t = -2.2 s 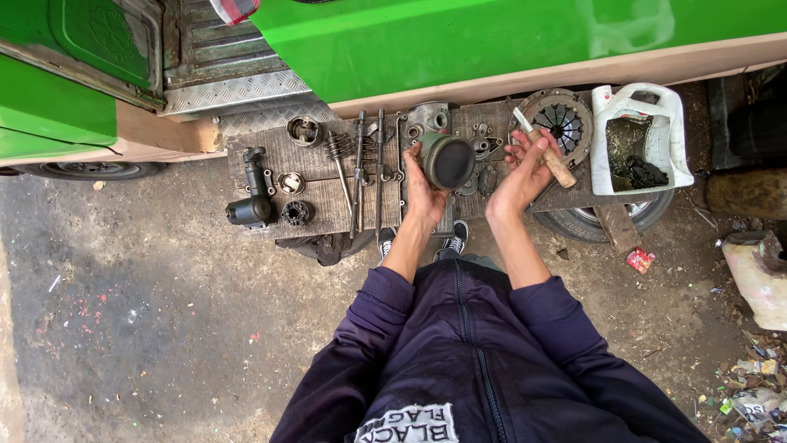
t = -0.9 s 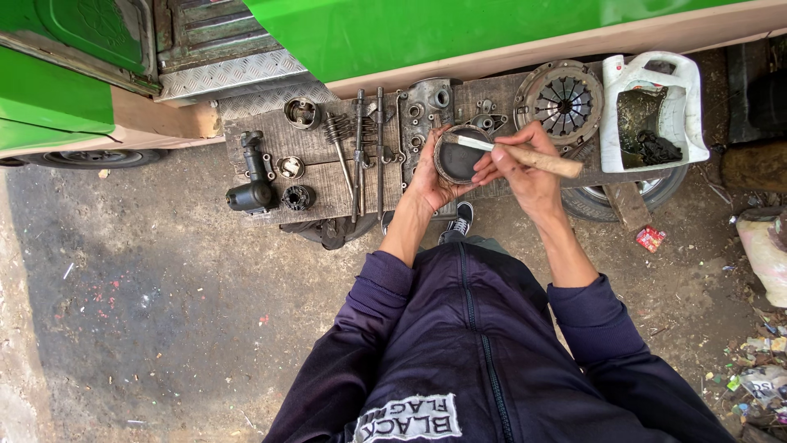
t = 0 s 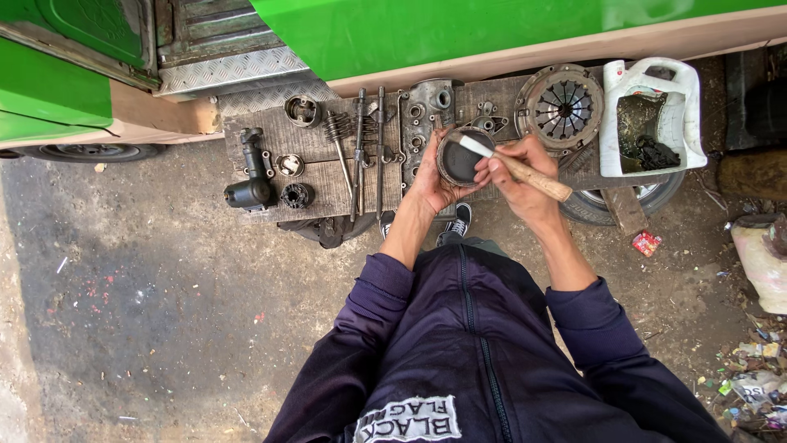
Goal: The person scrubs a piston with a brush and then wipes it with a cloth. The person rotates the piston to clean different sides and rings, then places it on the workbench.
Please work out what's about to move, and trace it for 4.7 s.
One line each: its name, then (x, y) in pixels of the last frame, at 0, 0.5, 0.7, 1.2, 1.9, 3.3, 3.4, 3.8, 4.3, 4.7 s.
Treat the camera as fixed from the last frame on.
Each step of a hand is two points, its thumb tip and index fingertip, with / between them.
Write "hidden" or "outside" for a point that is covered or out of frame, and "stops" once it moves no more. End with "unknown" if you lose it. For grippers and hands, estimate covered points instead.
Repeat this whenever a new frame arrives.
round metal piston: (466, 156) (468, 152) (466, 152) (467, 154) (456, 146) (446, 141) stops
wooden-handled brush: (510, 166) (509, 173) (510, 169) (521, 152) (531, 125) (520, 112) (497, 133) (505, 122) (508, 124) (498, 127)
left hand: (436, 124)/(480, 140) (434, 126)/(471, 135) (435, 126)/(475, 139) (428, 127)/(464, 130) (417, 126)/(447, 125) (406, 121)/(438, 121) (405, 118)/(443, 122) (401, 119)/(441, 119) (401, 122)/(433, 116) (402, 117)/(437, 114)
right hand: (494, 159)/(500, 158) (486, 169)/(495, 167) (489, 167)/(496, 165) (493, 152)/(504, 144) (496, 133)/(503, 125) (481, 119)/(486, 113) (475, 133)/(476, 125) (477, 122)/(481, 117) stops

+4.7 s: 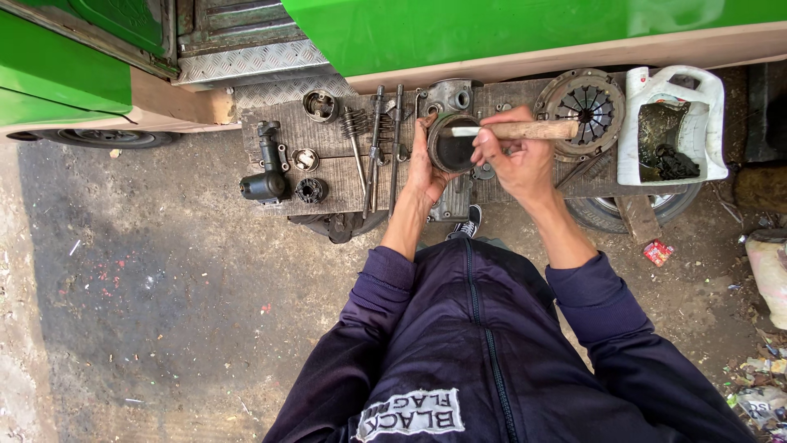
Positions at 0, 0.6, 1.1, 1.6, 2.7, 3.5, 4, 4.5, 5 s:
wooden-handled brush: (512, 130) (518, 125) (541, 113) (520, 117) (478, 176) (514, 138) (500, 149) (494, 159) (492, 162)
left hand: (414, 117)/(449, 114) (417, 115)/(447, 111) (409, 119)/(452, 117) (406, 122)/(450, 119) (399, 123)/(434, 116) (400, 124)/(442, 118) (404, 124)/(444, 121) stops
right hand: (493, 125)/(497, 119) (498, 123)/(501, 115) (505, 114)/(507, 109) (491, 118)/(493, 115) (455, 173)/(461, 169) (480, 139)/(484, 134) (471, 154)/(470, 153) stops

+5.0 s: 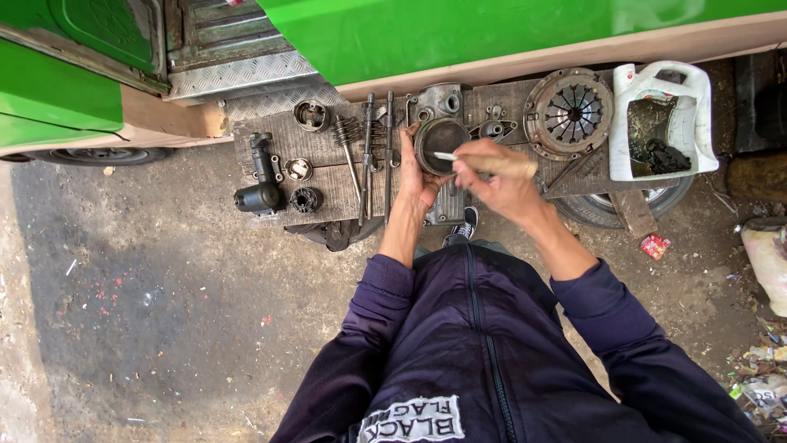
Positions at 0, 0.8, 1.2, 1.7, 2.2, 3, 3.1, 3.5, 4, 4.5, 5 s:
round metal piston: (441, 145) (434, 141) (436, 137) (435, 138) (435, 138) (441, 147) (442, 145) (450, 152) (452, 151) (454, 151) (463, 155)
wooden-handled brush: (483, 162) (498, 145) (478, 171) (486, 164) (497, 155) (489, 163) (506, 137) (506, 144) (505, 147) (507, 144) (524, 145)
left hand: (399, 127)/(440, 123) (391, 128)/(431, 119) (390, 129)/(414, 119) (390, 131)/(412, 120) (390, 129)/(416, 120) (397, 130)/(441, 126) (397, 132)/(441, 125) (413, 131)/(456, 134) (417, 130)/(460, 137) (418, 129)/(462, 138) (425, 132)/(469, 139)
right hand: (461, 163)/(458, 160) (467, 150)/(462, 150) (458, 174)/(457, 165) (463, 166)/(461, 160) (469, 158)/(466, 158) (466, 161)/(464, 161) (475, 145)/(473, 140) (477, 150)/(474, 147) (488, 148)/(491, 154) (495, 145)/(495, 144) (507, 136)/(507, 142)

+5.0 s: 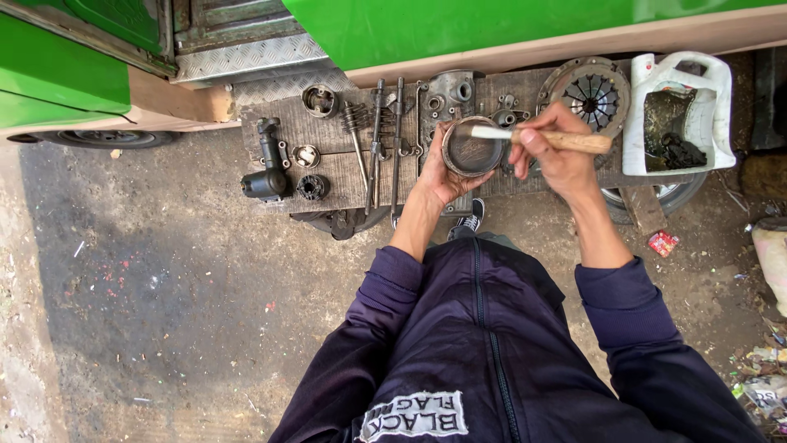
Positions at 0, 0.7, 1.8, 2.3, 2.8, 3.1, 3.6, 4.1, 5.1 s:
round metal piston: (472, 146) (464, 143) (456, 136) (445, 133) (435, 131) (430, 130) (426, 125) (422, 126) (426, 132)
wooden-handled brush: (537, 138) (520, 148) (510, 146) (512, 153) (512, 151) (516, 153) (506, 165) (507, 170) (513, 157)
left hand: (434, 122)/(478, 131) (425, 119)/(471, 121) (413, 123)/(456, 118) (400, 125)/(433, 115) (393, 125)/(414, 112) (388, 125)/(407, 110) (381, 122)/(409, 98) (378, 122)/(406, 97) (378, 128)/(416, 104)
right hand: (520, 128)/(519, 134) (503, 139)/(505, 149) (506, 139)/(501, 146) (494, 149)/(494, 143) (496, 141)/(495, 142) (499, 135)/(497, 143) (491, 152)/(492, 161) (489, 156)/(492, 166) (493, 148)/(493, 152)

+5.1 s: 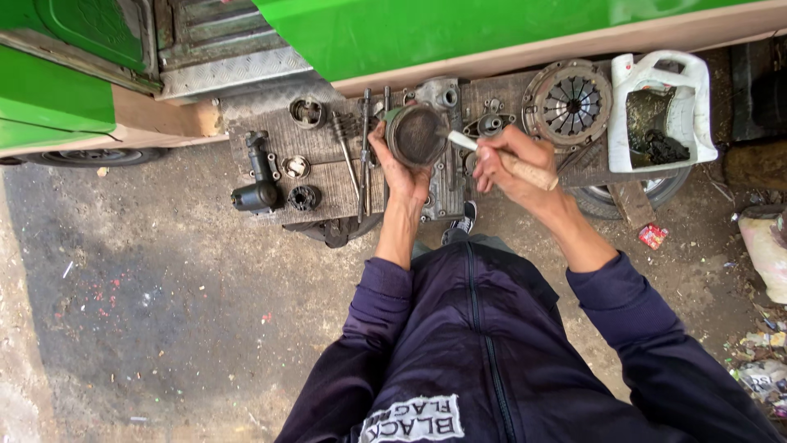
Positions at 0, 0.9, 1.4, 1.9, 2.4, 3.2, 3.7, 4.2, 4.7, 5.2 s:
round metal piston: (414, 135) (414, 131) (420, 132) (428, 136) (427, 141) (423, 140) (424, 140) (442, 141) stops
wooden-handled brush: (500, 158) (498, 161) (524, 129) (506, 125) (505, 129) (514, 124) (510, 132) (498, 111) (498, 121) (494, 123)
left hand: (366, 133)/(403, 108) (373, 133)/(390, 118) (373, 130)/(396, 114) (382, 129)/(405, 114) (381, 135)/(407, 118) (377, 133)/(405, 117) (379, 130)/(403, 115) (399, 127)/(447, 124) (395, 132)/(443, 125) (393, 128)/(445, 121)
right hand: (481, 150)/(481, 153) (478, 145)/(477, 148) (497, 128)/(501, 120) (486, 119)/(483, 129) (486, 117)/(482, 121) (489, 115)/(485, 122) (485, 120)/(483, 125) (475, 118)/(466, 123) stops

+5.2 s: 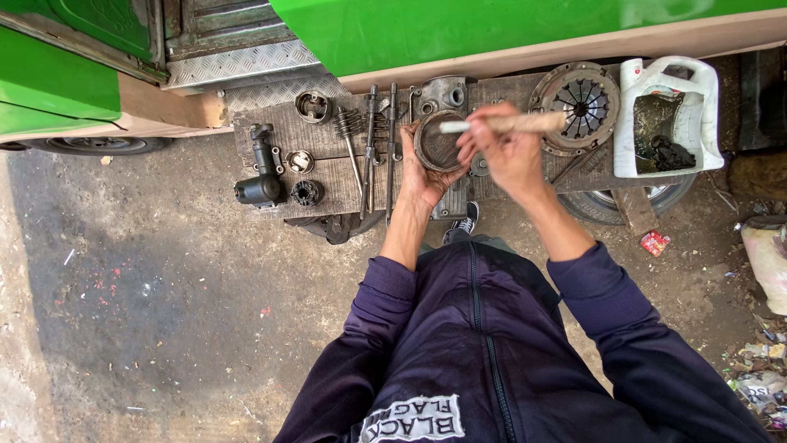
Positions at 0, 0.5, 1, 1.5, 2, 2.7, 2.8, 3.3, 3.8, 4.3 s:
round metal piston: (441, 141) (441, 141) (440, 141) (441, 148) (438, 152) (433, 142) (434, 134) (426, 127) (416, 128) (457, 144)
wooden-handled brush: (499, 124) (500, 112) (495, 112) (492, 141) (488, 147) (495, 145) (505, 121) (508, 132) (501, 135) (578, 156)
left hand: (398, 128)/(450, 122) (400, 134)/(447, 129) (398, 133)/(444, 131) (400, 128)/(442, 126) (401, 131)/(442, 128) (392, 126)/(423, 118) (393, 125)/(421, 118) (378, 123)/(398, 108) (369, 127)/(391, 109) (420, 130)/(454, 131)
right hand: (479, 121)/(471, 119) (472, 117)/(468, 115) (464, 126)/(462, 119) (464, 145)/(458, 150) (460, 153)/(453, 150) (465, 148)/(462, 142) (477, 130)/(476, 124) (478, 140)/(475, 134) (474, 145)/(468, 144) (582, 154)/(560, 141)

